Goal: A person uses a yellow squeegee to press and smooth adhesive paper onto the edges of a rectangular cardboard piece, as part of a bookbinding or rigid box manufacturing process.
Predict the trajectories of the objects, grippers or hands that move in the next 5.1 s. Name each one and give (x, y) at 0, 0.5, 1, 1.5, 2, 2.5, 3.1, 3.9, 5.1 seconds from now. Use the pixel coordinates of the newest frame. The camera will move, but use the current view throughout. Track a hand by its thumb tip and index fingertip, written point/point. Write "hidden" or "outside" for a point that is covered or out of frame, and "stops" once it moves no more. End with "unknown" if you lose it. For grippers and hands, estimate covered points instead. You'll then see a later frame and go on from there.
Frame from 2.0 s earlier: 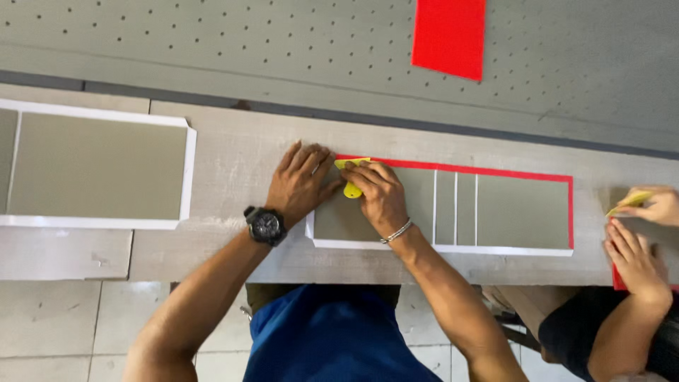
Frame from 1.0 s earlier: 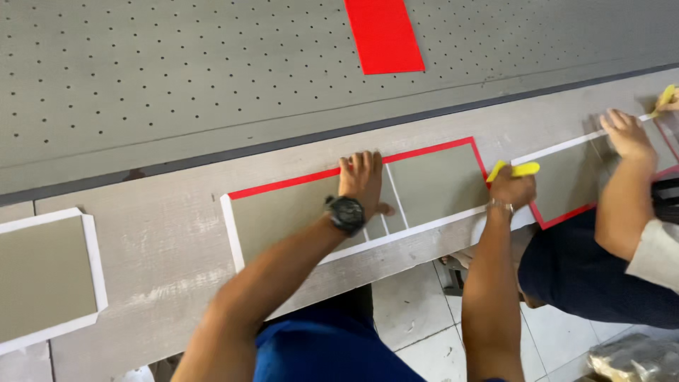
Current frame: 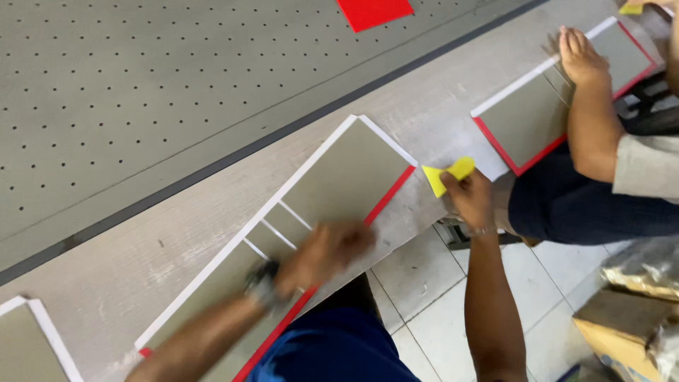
yellow squeegee: (447, 175) (433, 163) (424, 139) (396, 170) (405, 162) (434, 121) (394, 168) (335, 156) (384, 128)
grey cardboard panel with red paper: (278, 249) (293, 249) (292, 256) (283, 259) (276, 253) (269, 240) (266, 242) (258, 246) (272, 236)
left hand: (361, 227)/(371, 243) (386, 159)/(389, 129) (378, 149)/(379, 144) (354, 149)/(366, 130) (348, 193)/(310, 160) (352, 186)/(333, 147) (346, 184)/(337, 163) (279, 228)/(252, 196) (285, 226)/(263, 202)
right hand: (443, 174)/(448, 170) (428, 165)/(437, 163) (415, 140)/(422, 139) (391, 176)/(392, 171) (398, 164)/(394, 160) (431, 127)/(433, 120) (405, 178)/(392, 170) (331, 159)/(323, 156) (383, 131)/(383, 128)

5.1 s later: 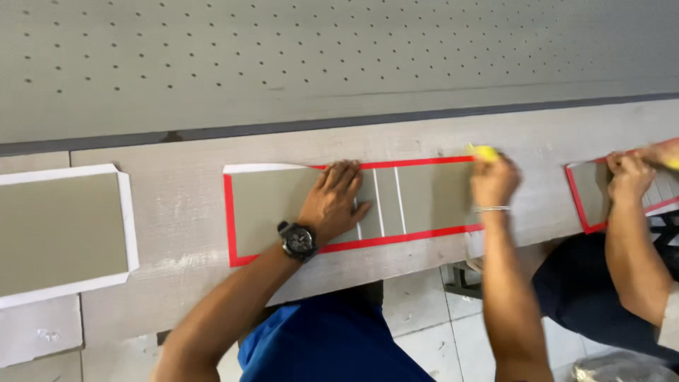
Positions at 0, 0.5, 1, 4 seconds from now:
yellow squeegee: (483, 154) (357, 148) (327, 221) (337, 35)
grey cardboard panel with red paper: (62, 233) (62, 233) (62, 233) outside
left hand: (370, 203)/(361, 173) (305, 210)/(295, 175) (289, 213)/(285, 186) outside
right hand: (480, 157)/(482, 153) (346, 152)/(347, 148) (328, 219)/(315, 220) (297, 48)/(310, 29)

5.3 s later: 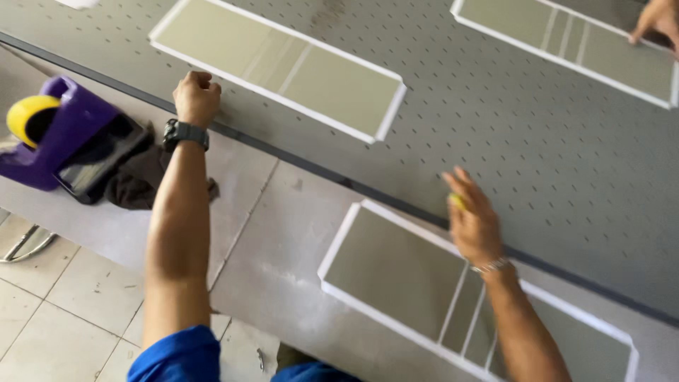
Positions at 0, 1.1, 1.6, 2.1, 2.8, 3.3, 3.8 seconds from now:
yellow squeegee: (457, 202) (331, 178) (292, 250) outside outside outside outside
grey cardboard panel with red paper: (469, 310) (469, 310) (469, 310) (469, 310) (430, 294) stops
grey cardboard panel with red paper: (278, 64) (229, 107) (153, 170) (294, 214) stops
right hand: (456, 199)/(453, 177) (343, 186)/(327, 169) (295, 260)/(285, 240) outside outside outside/(636, 378) outside

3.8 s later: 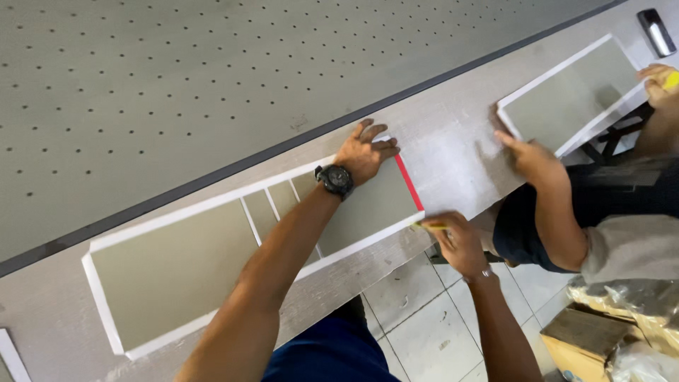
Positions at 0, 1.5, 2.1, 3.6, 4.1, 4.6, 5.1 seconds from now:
yellow squeegee: (433, 225) (328, 178) (287, 189) (223, 274) (177, 254) (244, 202) (425, 139)
grey cardboard panel with red paper: (258, 246) (268, 240) (282, 247) (275, 255) (274, 250) (287, 244) (282, 246)
left hand: (388, 152)/(396, 151) (335, 223)/(324, 184) (280, 243)/(252, 208) (187, 295)/(155, 267) (176, 312)/(143, 295) (160, 314)/(125, 298) (331, 238)/(297, 187)
right hand: (428, 221)/(423, 214) (343, 186)/(337, 178) (296, 190)/(285, 186) (228, 271)/(211, 277) (195, 259)/(182, 253) (251, 206)/(255, 198) (423, 140)/(428, 140)

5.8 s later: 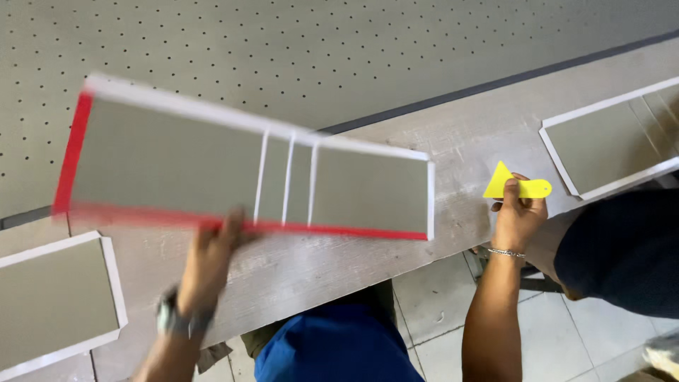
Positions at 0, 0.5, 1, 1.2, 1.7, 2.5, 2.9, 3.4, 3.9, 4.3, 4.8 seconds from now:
yellow squeegee: (513, 185) (398, 250) (481, 219) (476, 215) (464, 180) (441, 176) (516, 220) (435, 161) (441, 213) (374, 196) (405, 166)
grey cardboard panel with red paper: (260, 175) (307, 258) (306, 259) (309, 257) (307, 255) (304, 255) (301, 240) (309, 223) (306, 223) (307, 223) (343, 222)
left hand: (236, 217)/(250, 221) (369, 243)/(372, 222) (428, 198)/(445, 167) (431, 197)/(444, 170) (429, 193)/(439, 172) (416, 159)/(419, 158) (450, 175)/(451, 178) (406, 215)/(392, 174) (389, 226)/(388, 191) (376, 216)/(372, 197) (354, 219)/(336, 178)
right hand: (512, 183)/(513, 179) (401, 250)/(402, 245) (482, 219)/(485, 218) (474, 215)/(479, 215) (455, 189)/(458, 187) (437, 181)/(433, 177) (505, 223)/(506, 224) (433, 173)/(441, 170) (453, 215)/(447, 205) (386, 207)/(384, 195) (398, 167)/(391, 162)

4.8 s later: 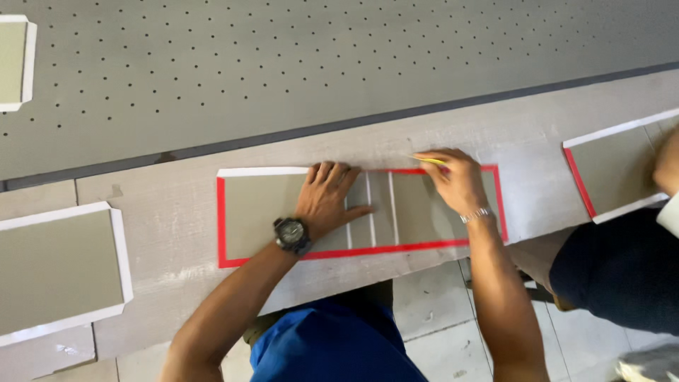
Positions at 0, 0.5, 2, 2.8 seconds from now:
yellow squeegee: (430, 161) (458, 183) (407, 146) (234, 176)
grey cardboard panel with red paper: (361, 211) (368, 206) (371, 202) (370, 201)
left hand: (372, 209)/(359, 166) (361, 215)/(357, 173) (272, 230)/(260, 189) (233, 216)/(218, 195)
right hand: (421, 162)/(416, 156) (459, 184)/(454, 175) (401, 157)/(405, 154) (232, 186)/(239, 172)

